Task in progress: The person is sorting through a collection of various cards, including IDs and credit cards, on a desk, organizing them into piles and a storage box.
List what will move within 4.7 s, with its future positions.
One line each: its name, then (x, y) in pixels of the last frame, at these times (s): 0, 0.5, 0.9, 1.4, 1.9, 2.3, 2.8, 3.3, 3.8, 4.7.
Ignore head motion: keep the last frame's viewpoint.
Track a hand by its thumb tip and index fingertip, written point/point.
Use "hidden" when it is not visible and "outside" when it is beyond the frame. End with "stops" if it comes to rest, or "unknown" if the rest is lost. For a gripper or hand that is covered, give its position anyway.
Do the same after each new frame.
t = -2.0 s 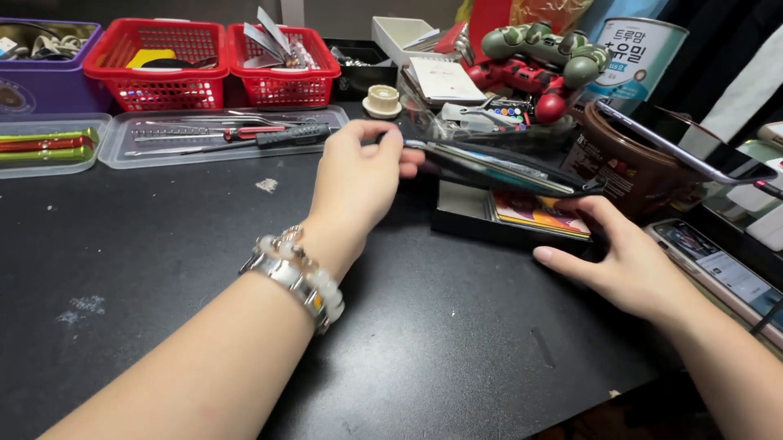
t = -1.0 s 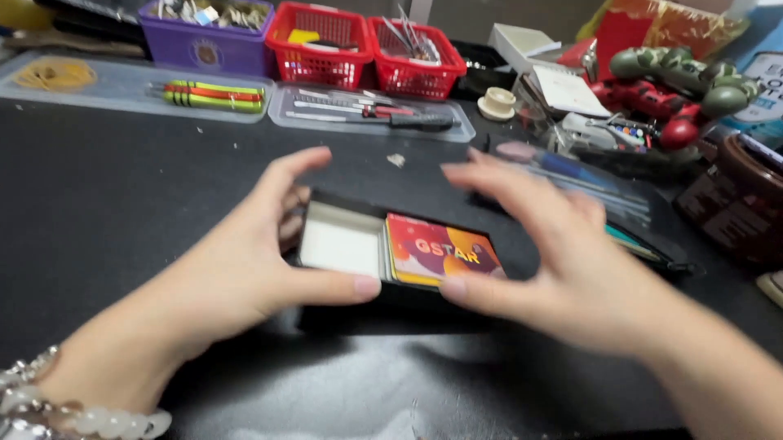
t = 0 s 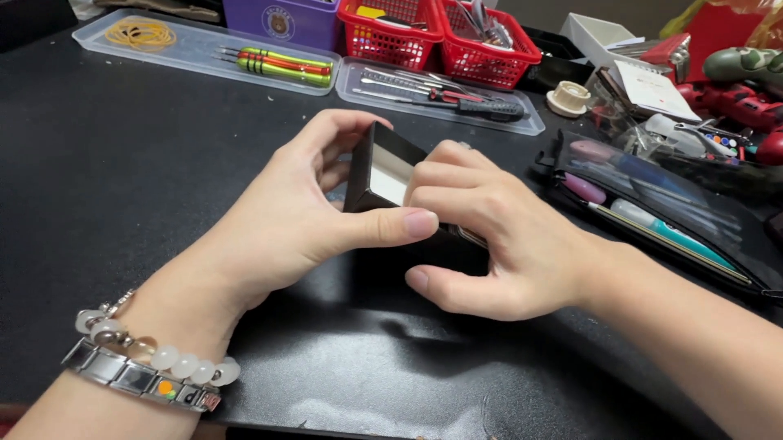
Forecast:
black box with white interior: (410, 196) (410, 196) (416, 189) (437, 202) (349, 218) stops
stack of plastic cards: (465, 235) (476, 218) (485, 205) (544, 200) (529, 222) (515, 230) (548, 253) stops
orange and purple GSTAR card: hidden hidden hidden hidden hidden hidden (570, 238) (572, 236) (587, 243) (451, 326)
left hand: (420, 228)/(387, 129) (435, 227)/(403, 142) (432, 208)/(391, 126) (418, 229)/(383, 143) (293, 262)/(271, 163) (295, 252)/(245, 134) (488, 346)/(485, 312) (474, 317)/(484, 297) (463, 304)/(473, 285) (440, 343)/(455, 344)
right hand: (406, 276)/(422, 251) (400, 269)/(436, 251) (404, 219)/(465, 208) (534, 117)/(562, 140) (479, 262)/(475, 210) (478, 263)/(476, 210) (604, 290)/(587, 209) (611, 282)/(589, 237) (641, 286)/(627, 272) (597, 274)/(590, 242)

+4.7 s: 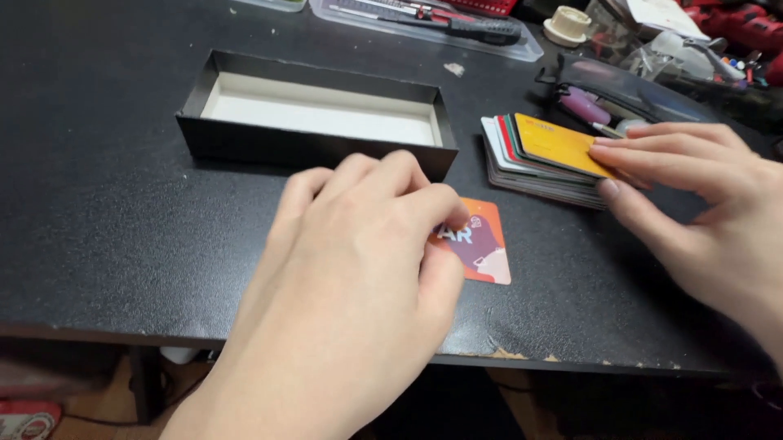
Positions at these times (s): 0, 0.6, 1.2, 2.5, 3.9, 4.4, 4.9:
orange and purple GSTAR card: (447, 237) (427, 221) (398, 213) (336, 200) (346, 199) (334, 218) (337, 234)
orange-yellow SHB card: (569, 147) (580, 135) (563, 247) (515, 250) (511, 256) stops
gold Techcombank Visa card: hidden (575, 162) (575, 162) (712, 259) (716, 279) stops
black MB Visa card with blue knight: hidden hidden hidden (581, 169) (604, 137) (610, 107) (615, 78)
left hand: (436, 240)/(451, 249) (454, 222)/(418, 225) (407, 192)/(410, 210) (426, 259)/(443, 231) (332, 143)/(262, 171) (392, 248)/(390, 237) (399, 246)/(408, 191)
right hand: (605, 181)/(599, 147) (651, 154)/(632, 128) (622, 299)/(582, 276) (742, 257)/(720, 232) (678, 153)/(652, 131) unknown

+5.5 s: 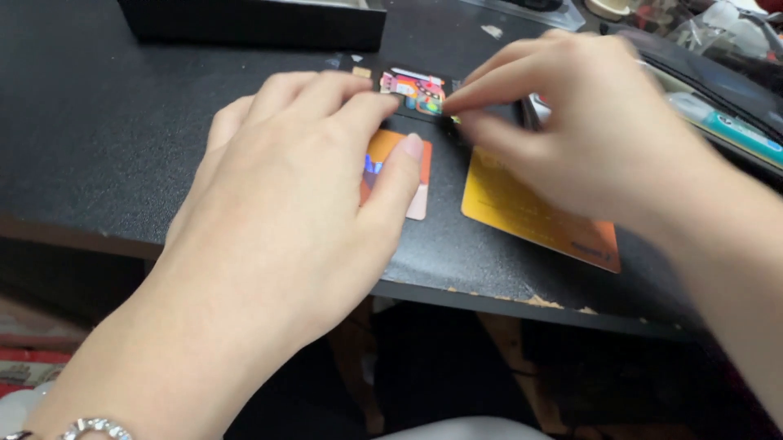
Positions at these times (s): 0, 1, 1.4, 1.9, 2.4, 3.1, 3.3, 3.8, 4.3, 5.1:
black box with white interior: (257, 21) (257, 21) (257, 21) (257, 21) (257, 21) (257, 21) (257, 21) (257, 21) (257, 21) outside
ID card with dark-haired portrait: hidden (668, 48) (465, 14) (446, 20) stops
green Visa card: (550, 86) (550, 86) (550, 86) (550, 86) (623, 85) (747, 172) (724, 172) outside stops
red JCB card with food picture: hidden (609, 106) (609, 106) (609, 106) (609, 106) (609, 106) (609, 106) (609, 106) (615, 82) outside
left hand: (415, 146)/(399, 133) (428, 148)/(399, 151) (421, 149)/(381, 109) (434, 161)/(394, 116) (424, 156)/(388, 121) (419, 152)/(387, 107) (459, 146)/(437, 90) (562, 317)/(544, 228) (522, 311)/(527, 245) (144, 11)/(152, 6)
right hand: (476, 115)/(453, 111) (709, 76)/(713, 56) (513, 34)/(495, 21) (661, 104)/(631, 69) (645, 117)/(648, 82) (747, 185)/(744, 164) (724, 183)/(712, 166) (663, 175)/(640, 99) (665, 117)/(636, 106) (434, 6)/(427, 5)

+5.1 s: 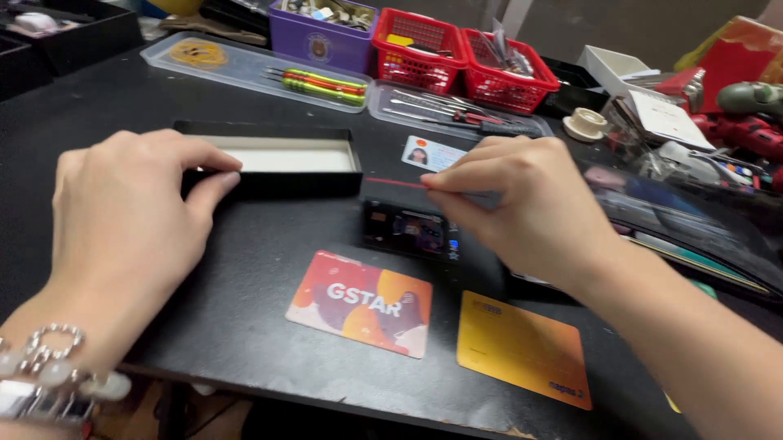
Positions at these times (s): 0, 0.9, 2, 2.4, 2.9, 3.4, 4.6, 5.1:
black box with white interior: (263, 159) (209, 142) stops
orange-yellow SHB card: (522, 348) (522, 348) (522, 348) (522, 348) (522, 348) (522, 348) (522, 348) (493, 330)
red JCB card with food picture: (422, 185) (334, 302) (360, 296) (329, 297) (264, 266) (233, 261) (233, 268) (233, 268)
ID card with reddish portrait: hidden (549, 261) (549, 261) (559, 257) (544, 156) (446, 160) stops
white Visa card with dark picture: hidden hidden hidden hidden (560, 254) (560, 254) (567, 246) (529, 183)
left hand: (228, 178)/(232, 171) (306, 280)/(332, 251) (307, 260)/(338, 228) (311, 307)/(331, 260) (301, 269)/(319, 241) (309, 289)/(311, 243) (491, 415)/(514, 379) (468, 414)/(463, 353)
right hand: (429, 193)/(424, 192) (351, 337)/(327, 323) (354, 341)/(338, 328) (560, 286)/(541, 250) (564, 176)/(546, 158) (470, 169)/(454, 152) (613, 277)/(596, 250) (564, 197)/(545, 180)

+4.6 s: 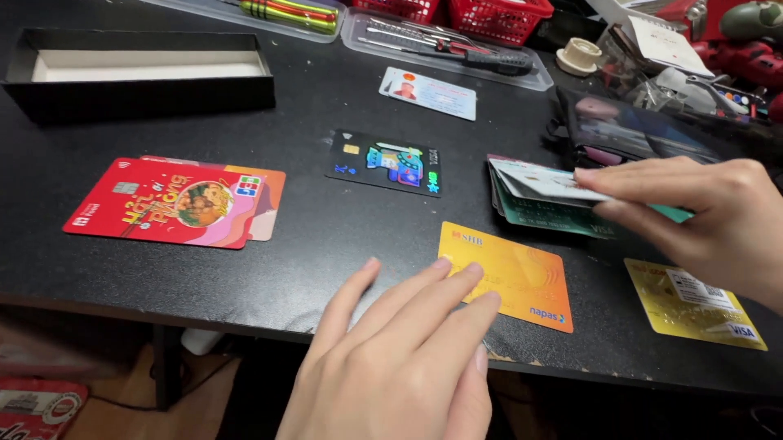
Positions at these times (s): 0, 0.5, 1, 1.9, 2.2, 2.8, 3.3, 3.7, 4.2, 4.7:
orange-yellow SHB card: (505, 276) (472, 265) (471, 262) (476, 274) stops
white Visa card with dark picture: (553, 180) (514, 113) (712, 300) (685, 326) (685, 326) hidden hidden hidden hidden hidden
light blue Visa card with QR sticker: hidden (553, 185) (553, 185) (551, 191) (545, 198) (688, 315) stops
silver Visa card with colorful splash print: hidden hidden hidden hidden (549, 174) (549, 174) (536, 188) (539, 171) (349, 82) (317, 89)
green Visa card: (553, 218) (553, 218) (553, 218) (553, 218) (553, 218) (553, 218) (553, 218) (553, 218) (553, 218) (549, 197)
left hand: (466, 351)/(491, 313) (444, 352)/(438, 290) (490, 312)/(499, 289) (512, 293)/(522, 271) (519, 259)/(528, 253) (523, 218)/(528, 195) (512, 195)/(496, 137) (514, 183)/(517, 135) (320, 38)/(309, 39) (296, 59)/(281, 72)
right hand: (600, 211)/(584, 183) (553, 129)/(532, 112) outside/(749, 301) (577, 257)/(561, 183) (584, 233)/(553, 201) (742, 359)/(716, 323) (770, 327)/(735, 301) (772, 331)/(718, 326) (744, 310)/(701, 307) (566, 242)/(550, 198)

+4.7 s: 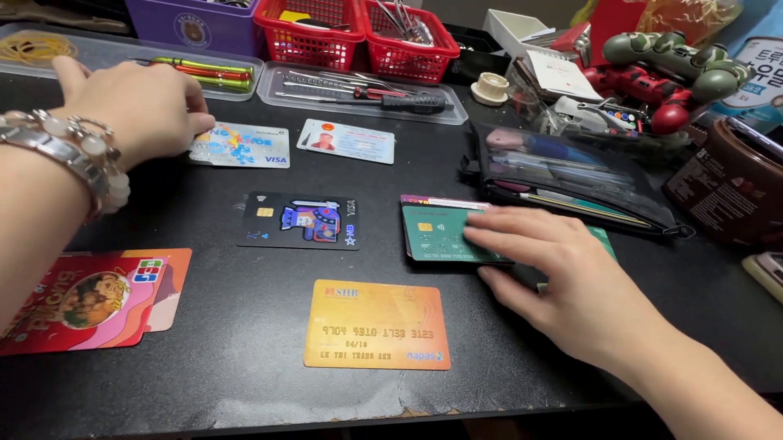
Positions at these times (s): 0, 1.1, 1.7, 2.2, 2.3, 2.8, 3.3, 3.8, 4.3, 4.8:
green Visa card: (459, 235) (464, 233) (594, 242) (593, 242) (592, 241) (584, 241) hidden hidden hidden hidden
blue L.POINT card: hidden (469, 243) (469, 243) (469, 243) (469, 243) (469, 243) (466, 240) (414, 229) (92, 291) (63, 300)
black card with red cartoon picture: hidden hidden hidden hidden hidden hidden hidden hidden (439, 234) (455, 227)
left hand: (213, 120)/(200, 132) (387, 227)/(410, 214) (443, 250)/(428, 196) (432, 233)/(429, 214) (431, 235)/(429, 217) (446, 281)/(427, 206) (417, 285)/(403, 214) (390, 299)/(383, 192) outside/(47, 300) (46, 290)/(90, 289)
right hand: (481, 275)/(461, 235) (502, 257)/(473, 237) (664, 261)/(644, 243) (623, 275)/(606, 256) (634, 278)/(604, 258) (621, 275)/(596, 266) (496, 284)/(483, 249) (478, 245)/(455, 227) (433, 254)/(413, 230) (496, 262)/(471, 238)

